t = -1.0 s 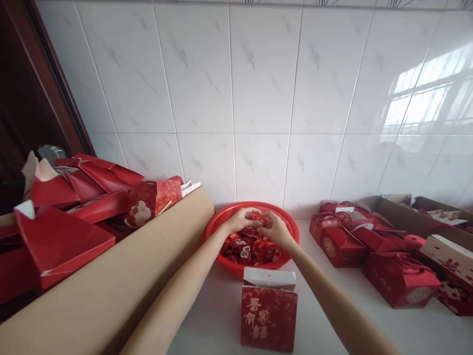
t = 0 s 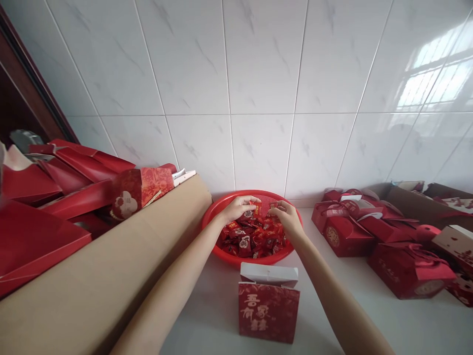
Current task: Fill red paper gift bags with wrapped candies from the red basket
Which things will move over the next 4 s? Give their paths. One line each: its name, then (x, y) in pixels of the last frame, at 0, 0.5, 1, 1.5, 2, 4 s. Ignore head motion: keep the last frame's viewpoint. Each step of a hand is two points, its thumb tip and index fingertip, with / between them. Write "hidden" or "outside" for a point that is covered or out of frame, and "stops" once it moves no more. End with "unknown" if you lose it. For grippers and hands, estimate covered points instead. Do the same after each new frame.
handful of red wrapped candies: (274, 210) (273, 211) (266, 216) (274, 207) (275, 208) (278, 214)
left hand: (257, 207)/(262, 203) (251, 213)/(260, 203) (259, 216)/(266, 198) (251, 221)/(257, 221) (250, 236)/(253, 224) unknown
right hand: (270, 210)/(272, 208) (266, 209)/(271, 209) (259, 219)/(268, 214) (269, 205)/(276, 209) (273, 206)/(277, 207) (276, 205)/(278, 206)

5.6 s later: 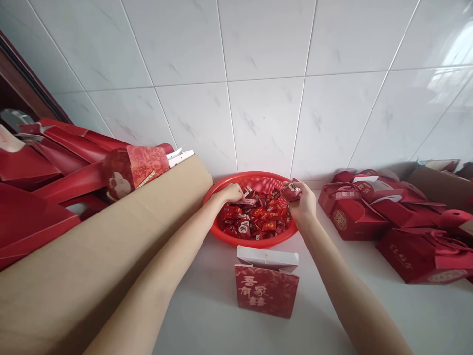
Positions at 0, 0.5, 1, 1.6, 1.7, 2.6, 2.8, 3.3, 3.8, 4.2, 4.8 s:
handful of red wrapped candies: (291, 191) (297, 191) (296, 191) (296, 191) (295, 191) (291, 193) (290, 192) (288, 193) (284, 194) (279, 197) (278, 197)
left hand: (241, 201)/(244, 202) (279, 217)/(282, 212) (266, 214)/(272, 212) (269, 200)/(280, 199) (271, 197)/(280, 195) (255, 226)/(258, 220) (258, 212)/(263, 206) (267, 202)/(272, 193) (269, 188)/(267, 183) stops
right hand: (292, 184)/(298, 183) (301, 180)/(302, 183) (299, 181)/(299, 181) (298, 180)/(299, 182) (298, 181)/(299, 182) (291, 183)/(291, 181) (290, 184)/(291, 182) (287, 183)/(290, 182) (282, 185)/(282, 182) (275, 187)/(275, 185) (273, 187)/(274, 186)

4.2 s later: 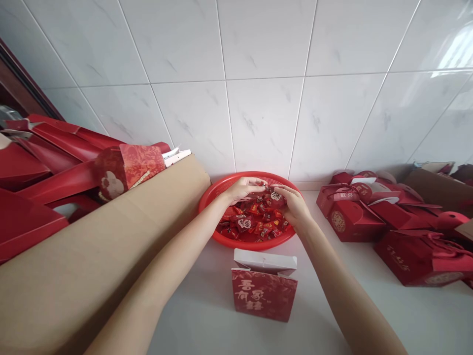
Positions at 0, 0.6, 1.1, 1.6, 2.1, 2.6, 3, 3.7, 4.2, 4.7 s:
left hand: (269, 190)/(267, 185) (269, 187)/(266, 188) (269, 186)/(264, 185) (251, 232)/(256, 223) (241, 227)/(251, 222) (250, 211)/(254, 196) (231, 239)/(238, 235) (256, 200)/(257, 196) (255, 194)/(255, 186) (258, 202)/(262, 188)
right hand: (273, 188)/(273, 186) (271, 188)/(272, 187) (272, 187)/(276, 187) (276, 184)/(280, 185) (279, 180)/(280, 185) (277, 185)/(279, 185) (277, 185)/(278, 185) (276, 185)/(277, 186) (266, 191)/(269, 191) (263, 192)/(268, 193)

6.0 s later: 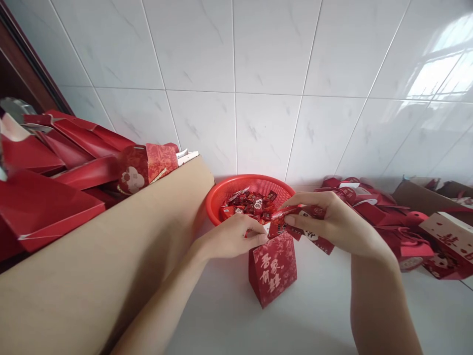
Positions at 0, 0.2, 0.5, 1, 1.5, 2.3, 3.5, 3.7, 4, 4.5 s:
red patterned gift bag with gold characters: (272, 266) (275, 270) (275, 272) (275, 272) (275, 272) (275, 271) (276, 271) (272, 265) (280, 264) (284, 264)
handful of red wrapped candies: (303, 225) (304, 224) (295, 234) (289, 224) (280, 223) hidden hidden hidden hidden hidden
left hand: (269, 238)/(259, 253) (281, 265)/(270, 248) (279, 271)/(273, 242) (281, 272)/(273, 241) (279, 270)/(268, 247) (282, 271)/(273, 238) (271, 253)/(281, 250) (270, 244)/(282, 246) (269, 243)/(274, 232) (274, 236)/(277, 238)
right hand: (284, 219)/(278, 217) (291, 218)/(284, 218) (283, 232)/(276, 238) (271, 226)/(277, 232) (266, 231)/(271, 235) (262, 218)/(269, 227) (295, 265)/(282, 227) (290, 251)/(284, 245) (300, 246)/(312, 262) (308, 246)/(298, 238)

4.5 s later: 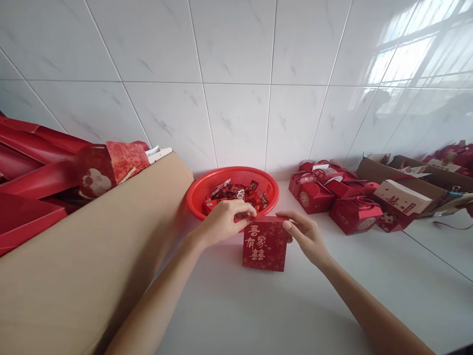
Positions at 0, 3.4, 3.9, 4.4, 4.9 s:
red patterned gift bag with gold characters: (265, 243) hidden hidden (390, 205) (390, 205)
plain red gift bag with window: (25, 219) (25, 219) outside (222, 164) (248, 229)
left hand: (252, 219)/(256, 220) (254, 228)/(256, 225) (253, 229)/(255, 226) unknown
right hand: (282, 221)/(274, 218) (255, 174)/(254, 167) outside (219, 205)/(220, 178) (245, 276)/(239, 271)

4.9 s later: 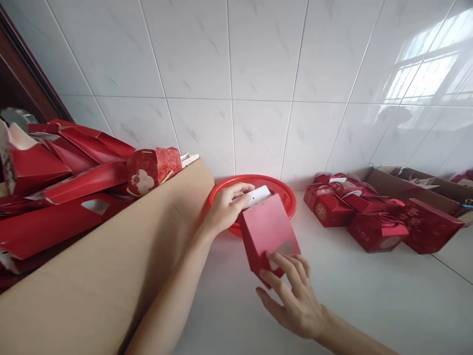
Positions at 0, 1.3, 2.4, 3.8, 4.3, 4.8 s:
plain red gift bag with window: (269, 235) (272, 261) (269, 271) stops
left hand: (254, 194)/(257, 191) (266, 244)/(279, 232) (255, 208)/(254, 203) unknown
right hand: (269, 279)/(264, 274) (300, 246)/(289, 243) (270, 187)/(269, 189) stops

